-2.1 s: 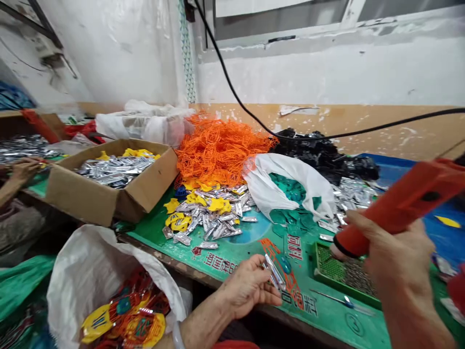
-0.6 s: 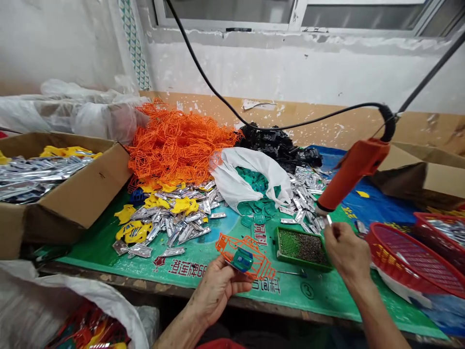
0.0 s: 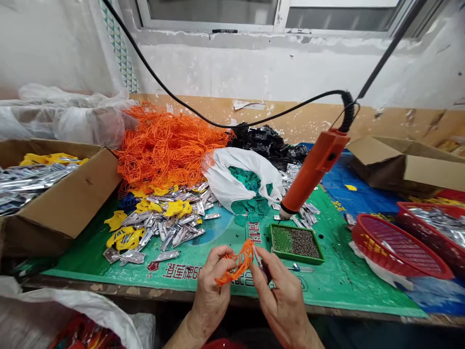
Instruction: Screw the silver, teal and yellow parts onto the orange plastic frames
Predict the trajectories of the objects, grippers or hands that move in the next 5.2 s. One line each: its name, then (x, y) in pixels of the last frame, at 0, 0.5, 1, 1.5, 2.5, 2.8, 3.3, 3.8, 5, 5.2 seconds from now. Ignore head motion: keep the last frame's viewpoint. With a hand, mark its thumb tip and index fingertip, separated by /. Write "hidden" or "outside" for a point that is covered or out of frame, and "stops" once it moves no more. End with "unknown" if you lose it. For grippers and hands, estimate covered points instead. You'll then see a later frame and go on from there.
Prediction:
orange plastic frame with teal part: (238, 265) (231, 261) (232, 260) (233, 265) (239, 265) (242, 272) (238, 278) (235, 282) (237, 270) (234, 268)
silver plastic strip: (257, 258) (244, 265) (247, 265) (243, 278) (247, 287) (244, 299) (245, 303) (241, 308) (240, 284) (236, 285)
left hand: (232, 267)/(243, 268) (236, 267)/(246, 263) (239, 265)/(244, 257) (233, 285)/(235, 253) (239, 287)/(244, 284) (236, 295)/(244, 292) (231, 303)/(246, 299) (225, 304)/(242, 301) (228, 295)/(236, 287) (225, 296)/(234, 289)
right hand: (255, 270)/(252, 250) (246, 267)/(245, 245) (253, 264)/(252, 268) (248, 279)/(247, 282) (258, 290)/(257, 286) (254, 297)/(257, 302) (251, 303)/(255, 302) (248, 306)/(252, 308) (252, 290)/(248, 286) (248, 289)/(245, 286)

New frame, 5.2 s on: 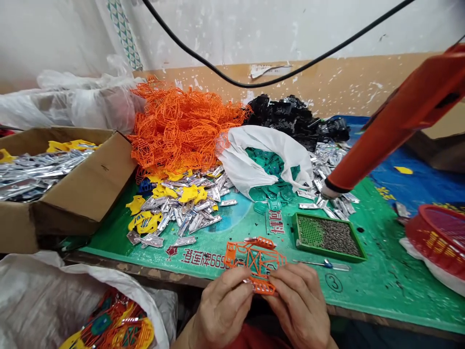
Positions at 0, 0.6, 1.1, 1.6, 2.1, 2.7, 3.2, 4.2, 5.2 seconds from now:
orange electric screwdriver: (392, 121) (392, 121) (392, 121) (392, 121) (392, 121) (392, 121) (417, 135) (382, 187) (389, 187)
orange plastic frame with teal part: (254, 263) (256, 265) (258, 270) (256, 276) (258, 280) (261, 281) (255, 278) (256, 280) (259, 278)
silver plastic strip: (258, 281) (261, 284) (263, 288) (261, 292) (267, 308) (262, 282) (260, 265) (262, 267) (265, 265)
left hand: (245, 292)/(256, 287) (247, 291)/(258, 293) (247, 293)/(257, 290) (252, 303)/(264, 305) (248, 303)/(268, 305) (276, 309)/(275, 322) (270, 271)/(268, 276) (272, 273)/(268, 272) (272, 272)/(268, 271)
right hand: (272, 287)/(268, 284) (271, 290)/(270, 288) (273, 295)/(271, 294) (268, 300)/(268, 299) (269, 308)/(274, 305) (255, 299)/(268, 295) (395, 141)/(419, 119) (332, 191)/(344, 187) (336, 191)/(346, 186)

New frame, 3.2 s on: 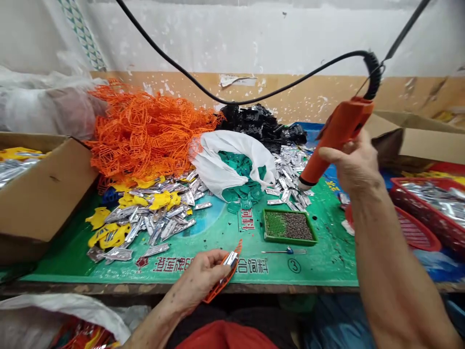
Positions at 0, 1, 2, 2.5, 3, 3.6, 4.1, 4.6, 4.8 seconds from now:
orange electric screwdriver: (336, 141) (314, 182) (320, 182) (338, 186) (318, 190) (316, 192) (315, 197) (355, 173) (335, 182)
orange plastic frame with teal part: (225, 274) (226, 276) (228, 274) (234, 274) (232, 274) (234, 274) (232, 276) (227, 261) (230, 265)
silver plastic strip: (229, 261) (232, 263) (234, 260) (239, 259) (238, 258) (239, 258) (238, 258) (229, 247) (233, 252)
left hand: (237, 265)/(237, 270) (239, 267)/(238, 267) (240, 265)/(238, 266) (244, 265)/(244, 262) (243, 265)/(243, 259) (243, 266)/(243, 261) (243, 264)/(242, 260) (241, 251)/(240, 251) (240, 252)/(241, 250)
right hand: (323, 145)/(339, 128) (285, 187)/(294, 183) (288, 188)/(296, 182) (298, 195)/(307, 164) (278, 207)/(284, 187) (264, 212)/(273, 183) (251, 223)/(259, 196) (290, 189)/(297, 185) (296, 188)/(304, 189)

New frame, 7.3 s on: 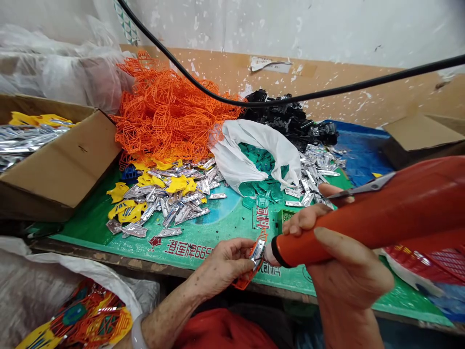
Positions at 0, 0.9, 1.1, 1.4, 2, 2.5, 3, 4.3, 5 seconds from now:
orange electric screwdriver: (378, 215) (385, 214) (385, 210) (385, 210) (384, 212) (392, 214) (388, 211) (379, 227) (378, 258)
orange plastic frame with teal part: (251, 266) (251, 264) (251, 263) (251, 263) (250, 264) (250, 263) (251, 260) (253, 246) (250, 248)
left hand: (264, 266)/(265, 251) (258, 262)/(263, 239) (254, 262)/(266, 258) (264, 262)/(263, 258) (260, 261)/(261, 266) (257, 260)/(261, 266) (259, 264)/(252, 232) (261, 264)/(262, 247) (254, 265)/(257, 249)
right hand: (321, 227)/(332, 197) (322, 222)/(333, 194) (327, 218)/(335, 192) (327, 217)/(334, 192) (321, 222)/(331, 196) (310, 225)/(328, 189) (310, 220)/(327, 198) (291, 230)/(302, 212) (279, 244)/(296, 218)

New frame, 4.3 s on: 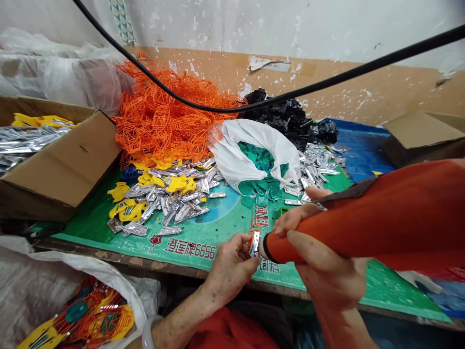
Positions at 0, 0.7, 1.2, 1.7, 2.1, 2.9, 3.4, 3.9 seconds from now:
orange electric screwdriver: (371, 221) (369, 250) (400, 183) (365, 163) (370, 155) stops
orange plastic frame with teal part: (252, 244) (249, 246) (243, 248) (238, 249) (210, 252) (212, 251) (222, 239) (230, 244)
silver plastic strip: (254, 243) (251, 247) (243, 237) (227, 245) (202, 246) (203, 250) hidden hidden
yellow plastic hood piece: hidden hidden hidden hidden (176, 186) (220, 235) (228, 240) (248, 232)
left hand: (260, 261)/(261, 245) (253, 263)/(256, 247) (248, 244)/(247, 235) (232, 249)/(235, 234) (208, 245)/(211, 237) (202, 226)/(214, 228) (219, 233)/(220, 219) (231, 240)/(236, 220)
right hand: (288, 226)/(299, 209) (276, 240)/(293, 214) (330, 192)/(351, 174) (290, 198)/(385, 168) (176, 188)/(178, 181) (219, 240)/(211, 233) (217, 249)/(228, 223) (241, 245)/(249, 213)

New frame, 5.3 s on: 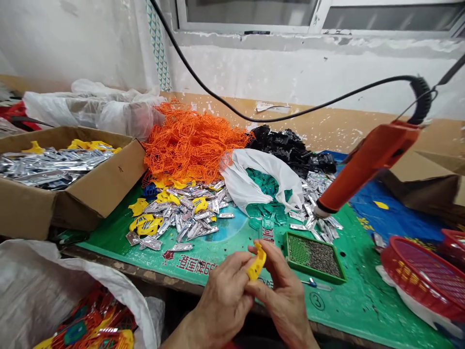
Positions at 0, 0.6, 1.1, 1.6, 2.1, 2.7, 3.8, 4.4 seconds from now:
orange electric screwdriver: (365, 167) (365, 167) (365, 167) (347, 189) (349, 194) (350, 216) (353, 215) (386, 223)
orange plastic frame with teal part: (250, 278) (234, 321) (235, 325) (253, 318) (254, 309) (256, 313) (256, 311) (257, 316)
silver plastic strip: hidden (219, 306) (220, 314) (237, 309) (238, 302) (239, 307) (240, 306) (239, 315)
yellow plastic hood piece: (256, 263) (245, 275) (247, 279) (262, 276) (261, 269) (262, 272) stops
left hand: (251, 287)/(269, 265) (238, 254)/(249, 267) (255, 282)/(252, 287) (265, 279)/(265, 287) (266, 274)/(266, 282) (266, 275)/(266, 285) (267, 275)/(268, 285) (268, 275)/(271, 284)
right hand: (251, 279)/(260, 244) (243, 265)/(235, 260) (248, 265)/(237, 264) (335, 184)/(359, 158) (314, 195)/(325, 184) (315, 214)/(320, 215) (317, 213)/(323, 212) (351, 226)/(357, 202)

